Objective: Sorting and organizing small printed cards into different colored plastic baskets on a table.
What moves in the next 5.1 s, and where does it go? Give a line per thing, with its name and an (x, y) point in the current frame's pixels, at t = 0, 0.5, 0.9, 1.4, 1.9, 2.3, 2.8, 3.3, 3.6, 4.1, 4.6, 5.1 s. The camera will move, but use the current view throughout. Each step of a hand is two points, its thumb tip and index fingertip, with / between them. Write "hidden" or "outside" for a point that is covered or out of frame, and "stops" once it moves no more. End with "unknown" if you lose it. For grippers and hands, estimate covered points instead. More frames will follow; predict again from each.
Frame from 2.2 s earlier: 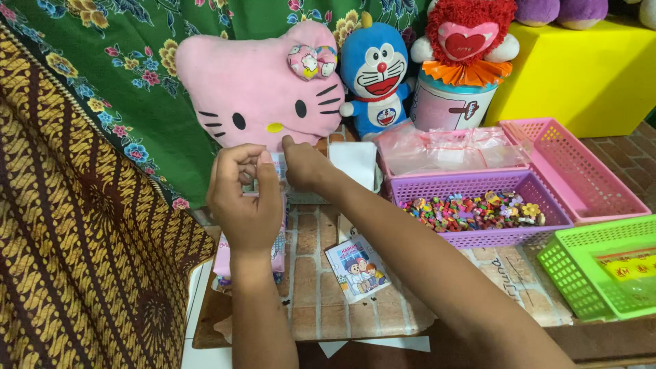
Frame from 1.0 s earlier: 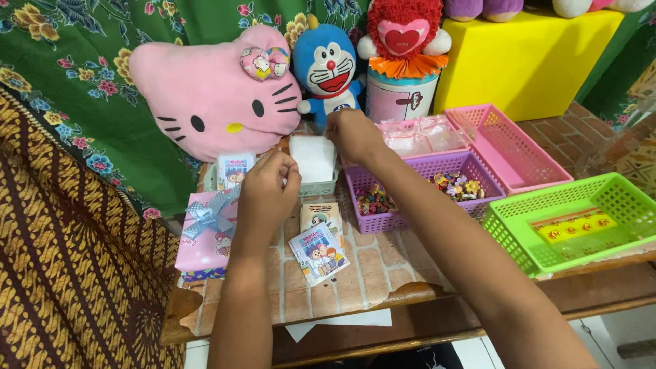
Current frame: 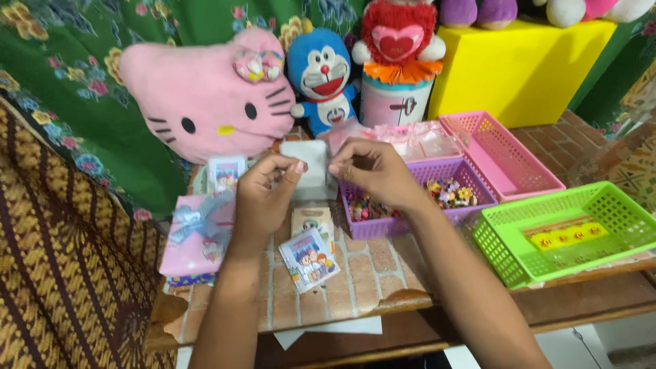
clear plastic card sleeve: (318, 169) (326, 174) (327, 175) (327, 175) (326, 173) (324, 176) (317, 190) stops
left hand: (300, 162)/(303, 164) (309, 169)/(306, 172) (316, 174)/(309, 178) (316, 174)/(306, 177) (312, 172)/(301, 174) (318, 176)/(311, 176) (342, 202)/(306, 141) (326, 197)/(312, 145) (328, 199)/(311, 145) (327, 197)/(312, 154) (328, 198)/(315, 156) (330, 199)/(318, 158)
right hand: (329, 171)/(331, 169) (337, 175)/(339, 143) (340, 178)/(334, 165) (346, 178)/(344, 172) (351, 171)/(346, 170) (346, 181)/(338, 177) (340, 169)/(320, 178) (338, 170)/(320, 186) (335, 175)/(322, 193) (333, 185)/(325, 186) (335, 183)/(325, 194) (332, 185)/(314, 178)

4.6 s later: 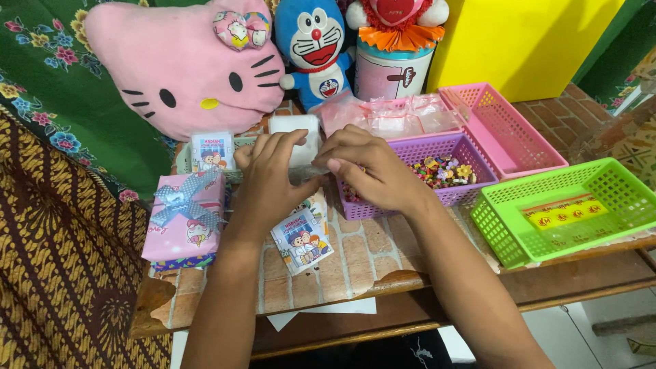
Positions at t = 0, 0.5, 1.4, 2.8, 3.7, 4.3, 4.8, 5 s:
cartoon children printed card: (301, 242) (301, 242) (301, 242) (311, 247) (369, 128) (345, 163) (339, 165) (342, 169)
clear plastic card sleeve: (309, 172) (307, 173) (304, 177) (273, 157) (306, 190) (315, 195) (304, 180) (306, 179)
left hand: (321, 179)/(306, 133) (323, 180)/(310, 134) (332, 181)/(307, 154) (307, 155)/(277, 136) (329, 215)/(327, 167) (338, 208)/(330, 164) (321, 184)/(305, 152) (318, 187)/(304, 152)
right hand: (328, 161)/(318, 173) (325, 164)/(305, 157) (313, 188)/(305, 176) (316, 228)/(320, 213) (409, 105)/(416, 98) (366, 142)/(362, 126) (346, 157)/(342, 125) (351, 161)/(338, 134)

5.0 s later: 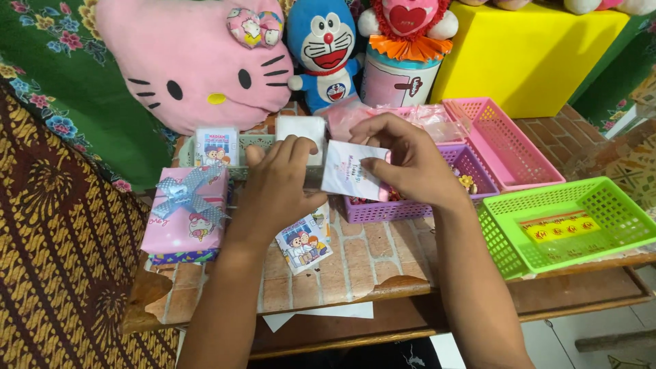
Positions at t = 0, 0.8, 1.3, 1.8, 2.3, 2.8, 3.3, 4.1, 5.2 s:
cartoon children printed card: (356, 170) (351, 178) (342, 165) (336, 171) (326, 177) (325, 182) (316, 168) (324, 163) (322, 172)
clear plastic card sleeve: (315, 179) hidden hidden hidden (320, 185) (324, 186) (316, 171) (326, 169) (323, 174)
left hand: (325, 188)/(314, 152) (330, 203)/(324, 160) (331, 196)/(316, 150) (334, 200)/(318, 154) (337, 200)/(320, 157) (341, 201)/(325, 161) (332, 190)/(332, 144) (326, 154)/(316, 128) (321, 150)/(313, 138)
right hand: (363, 164)/(353, 136) (352, 166)/(338, 141) (359, 152)/(360, 139) (351, 164)/(349, 153) (334, 173)/(329, 164) (326, 180)/(323, 154) (343, 149)/(343, 131) (324, 158)/(326, 143) (334, 159)/(340, 142)

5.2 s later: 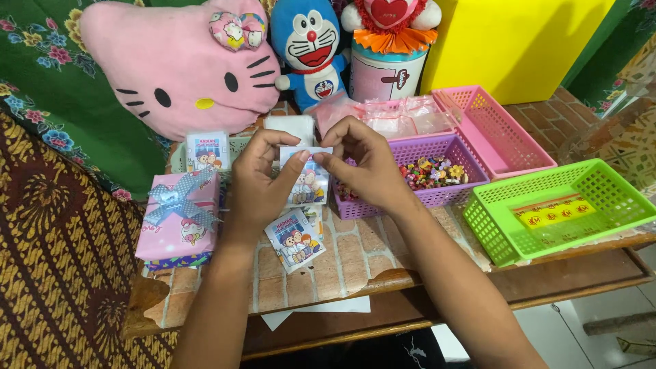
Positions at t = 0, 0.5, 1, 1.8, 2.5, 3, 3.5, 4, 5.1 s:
cartoon children printed card: (305, 175) (312, 145) (310, 155) (229, 135) (204, 154) stops
clear plastic card sleeve: (305, 177) (312, 146) (310, 157) (229, 135) (204, 154) stops
cartoon children printed card: (295, 241) (295, 241) (295, 241) (295, 241) (295, 241) (295, 241) (293, 245) (343, 123) (373, 106)
left hand: (304, 153)/(296, 142) (300, 151)/(295, 175) (286, 159)/(293, 168) outside (40, 158)/(52, 157) (39, 161)/(52, 150) (214, 139)/(219, 153) (268, 121)/(249, 114) (277, 129)/(274, 129)
right hand: (320, 161)/(323, 144) (332, 134)/(341, 115) (330, 143)/(331, 142) (253, 131)/(260, 137) (234, 160)/(222, 132) (254, 164)/(242, 140) (300, 239)/(286, 213) (351, 113)/(356, 111) (381, 90)/(385, 93)

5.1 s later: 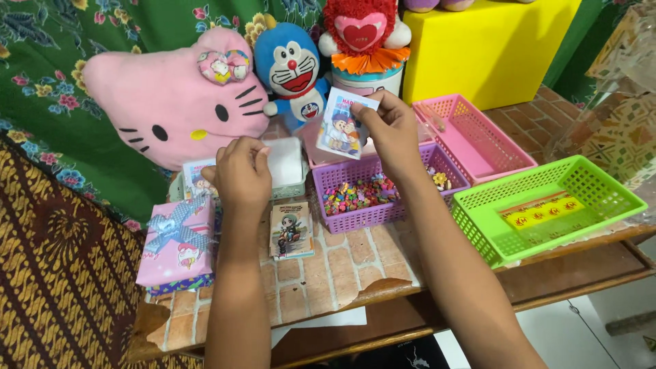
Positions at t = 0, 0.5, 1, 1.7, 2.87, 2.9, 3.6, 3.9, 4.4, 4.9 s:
cartoon children printed card: (346, 123) (326, 176) (345, 135) (341, 138) (324, 151) (323, 151) (325, 142) (321, 150) (315, 163) (319, 163)
clear plastic card sleeve: hidden (302, 157) (314, 158) (329, 150) (331, 166) (330, 166) (326, 160) (320, 156) (315, 165) (317, 168)
left hand: (264, 150)/(261, 151) (296, 149)/(297, 147) (308, 156)/(299, 158) (317, 174)/(306, 170) (324, 186)/(314, 182) (323, 186)/(315, 181) (320, 185)/(307, 186) (319, 180)/(302, 186) (317, 177)/(297, 184) (317, 179)/(296, 180)
right hand: (353, 108)/(357, 110) (321, 166)/(323, 164) (348, 119)/(356, 121) (342, 127)/(345, 126) (335, 132)/(335, 130) (334, 133)/(334, 131) (329, 131)/(333, 124) (323, 136)/(327, 117) (326, 147)/(324, 144) (335, 151)/(334, 150)

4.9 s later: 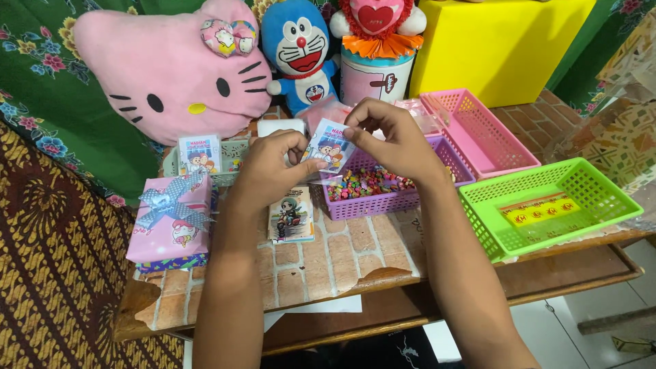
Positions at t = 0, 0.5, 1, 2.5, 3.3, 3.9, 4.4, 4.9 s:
cartoon children printed card: (328, 147) (328, 147) (327, 156) (315, 130) (205, 155) (195, 153) stops
clear plastic card sleeve: (326, 152) (325, 153) (326, 158) (315, 132) (205, 155) (195, 153) stops
left hand: (324, 163)/(302, 163) (324, 164)/(303, 162) (325, 162)/(308, 160) (296, 139)/(297, 137) outside/(20, 120) (44, 123)/(106, 150) (41, 112)/(84, 138) (73, 114)/(96, 137)
right hand: (346, 135)/(346, 134) (344, 136)/(344, 132) (344, 144)/(342, 143) (337, 138)/(336, 131) (226, 159)/(226, 129) (221, 164)/(212, 127) (284, 243)/(261, 194) (294, 247)/(263, 184)

